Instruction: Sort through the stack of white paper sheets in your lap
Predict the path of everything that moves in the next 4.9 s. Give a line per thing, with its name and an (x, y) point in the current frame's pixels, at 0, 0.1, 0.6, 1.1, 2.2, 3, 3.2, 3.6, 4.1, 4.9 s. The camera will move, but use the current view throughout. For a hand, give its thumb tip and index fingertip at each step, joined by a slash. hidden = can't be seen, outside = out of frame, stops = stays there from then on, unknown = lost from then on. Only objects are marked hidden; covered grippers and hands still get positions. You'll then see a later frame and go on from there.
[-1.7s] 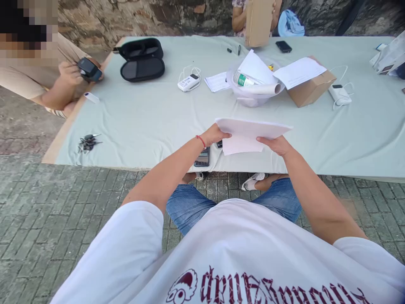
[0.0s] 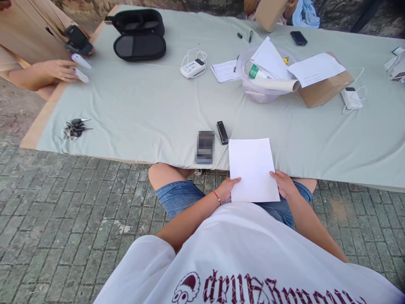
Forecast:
stack of white paper sheets: (253, 170) (253, 170) (253, 170) (254, 169) (266, 167) (253, 171) (256, 170) (265, 167) (251, 170) (253, 168)
left hand: (243, 179)/(243, 179) (242, 179)/(243, 178) (240, 176)/(242, 177) (236, 178)/(234, 183) (233, 177)/(232, 177) (235, 177)/(228, 181) (232, 174)/(228, 178) (232, 177)/(232, 175) (233, 177)/(227, 181) (229, 173)/(231, 176)
right hand: (269, 172)/(267, 173) (269, 172)/(268, 173) (271, 172)/(272, 173) (272, 171)/(273, 172) (289, 172)/(293, 171) (270, 176)/(270, 174) (275, 175)/(275, 174) (286, 173)/(287, 170) (270, 174)/(270, 174) (273, 174)/(272, 172)

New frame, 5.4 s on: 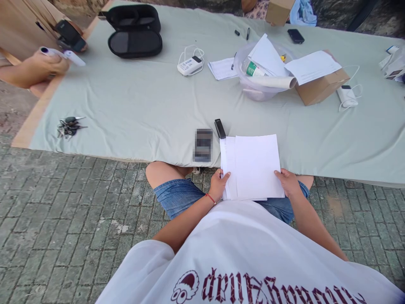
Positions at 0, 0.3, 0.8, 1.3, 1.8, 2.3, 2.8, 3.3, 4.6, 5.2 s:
left hand: (230, 173)/(225, 176) (226, 172)/(223, 171) (224, 171)/(221, 168) (226, 175)/(223, 166) (228, 176)/(224, 165) (229, 176)/(223, 164) (200, 157)/(198, 150) (202, 158)/(197, 147) (197, 196)/(200, 200) (199, 183)/(200, 184)
right hand: (274, 171)/(274, 173) (281, 170)/(281, 170) (272, 175)/(272, 171) (277, 170)/(275, 174) (266, 174)/(266, 177) (259, 180)/(256, 178) (259, 180)/(257, 178) (260, 181)/(259, 178) stops

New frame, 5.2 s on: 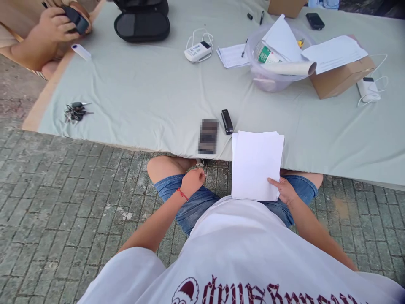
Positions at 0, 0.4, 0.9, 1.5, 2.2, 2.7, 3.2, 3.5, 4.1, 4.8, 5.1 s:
stack of white paper sheets: (257, 165) (270, 158) (272, 131) (269, 136) stops
left hand: (202, 175)/(203, 176) (196, 152)/(197, 142) (185, 135)/(188, 133) (181, 130)/(181, 128) stops
right hand: (267, 179)/(266, 175) (278, 174)/(278, 170) (281, 147)/(283, 145) (277, 149)/(279, 148) stops

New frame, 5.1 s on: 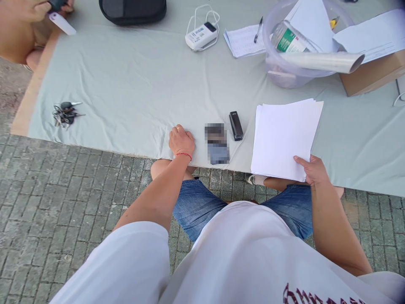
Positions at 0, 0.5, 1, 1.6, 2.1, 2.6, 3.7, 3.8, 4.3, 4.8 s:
stack of white paper sheets: (285, 139) (285, 140) (282, 145) (285, 169) (267, 174) (265, 174) (268, 173) (270, 174) (276, 172) (267, 173)
left hand: (184, 133)/(183, 129) (184, 133)/(183, 128) (185, 134)/(185, 130) (216, 177)/(216, 176) (241, 185)/(241, 188) (240, 183)/(231, 185) (242, 181)/(234, 184) (241, 179)/(235, 182) (238, 180)/(233, 166) (242, 180)/(240, 184)
right hand: (293, 157)/(295, 155) (293, 157)/(295, 154) (291, 161)/(292, 159) (293, 187)/(291, 180) (279, 190)/(276, 184) (282, 188)/(279, 181) (286, 189)/(282, 183) (288, 189)/(285, 183) (296, 188)/(293, 181) (286, 190)/(282, 183)

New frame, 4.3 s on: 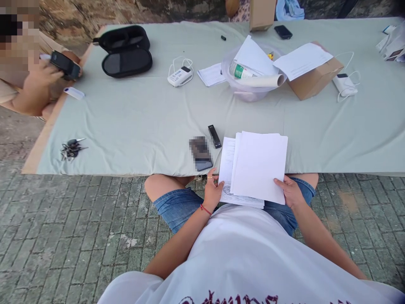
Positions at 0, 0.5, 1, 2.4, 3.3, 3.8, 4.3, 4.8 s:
stack of white paper sheets: (255, 169) (248, 171) (252, 171) (253, 169) (250, 170) (250, 169) (244, 171) (241, 172)
left hand: (224, 182)/(218, 171) (226, 181)/(227, 185) (223, 181)/(218, 176) (224, 180)/(222, 176) (224, 180)/(221, 182) (223, 181)/(225, 181) (224, 180)/(221, 180) (223, 181)/(214, 176)
right hand: (274, 180)/(273, 175) (266, 183)/(264, 178) (272, 180)/(272, 176) (274, 177)/(273, 173) (275, 177)/(274, 174) (272, 176)/(271, 173) (262, 178)/(260, 176) (262, 179)/(265, 189)

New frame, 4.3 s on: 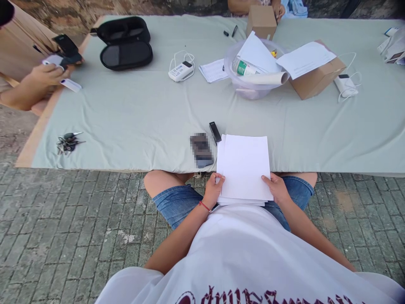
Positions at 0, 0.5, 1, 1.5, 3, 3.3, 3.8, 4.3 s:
stack of white paper sheets: (244, 169) (241, 170) (243, 171) (246, 171) (255, 151) (267, 149) (248, 170) (251, 170)
left hand: (224, 177)/(221, 178) (222, 178)/(214, 173) (226, 180)/(222, 179) (238, 177)/(237, 176) (242, 151)/(240, 145) (244, 163)/(243, 158) (238, 180)/(237, 178) (229, 171)/(230, 174)
right hand: (262, 176)/(260, 174) (262, 177)/(265, 187) (261, 179)/(259, 180) (257, 175)/(254, 174) (267, 150)/(263, 143) (275, 151)/(274, 142) (267, 174)/(266, 177) (271, 176)/(268, 178)

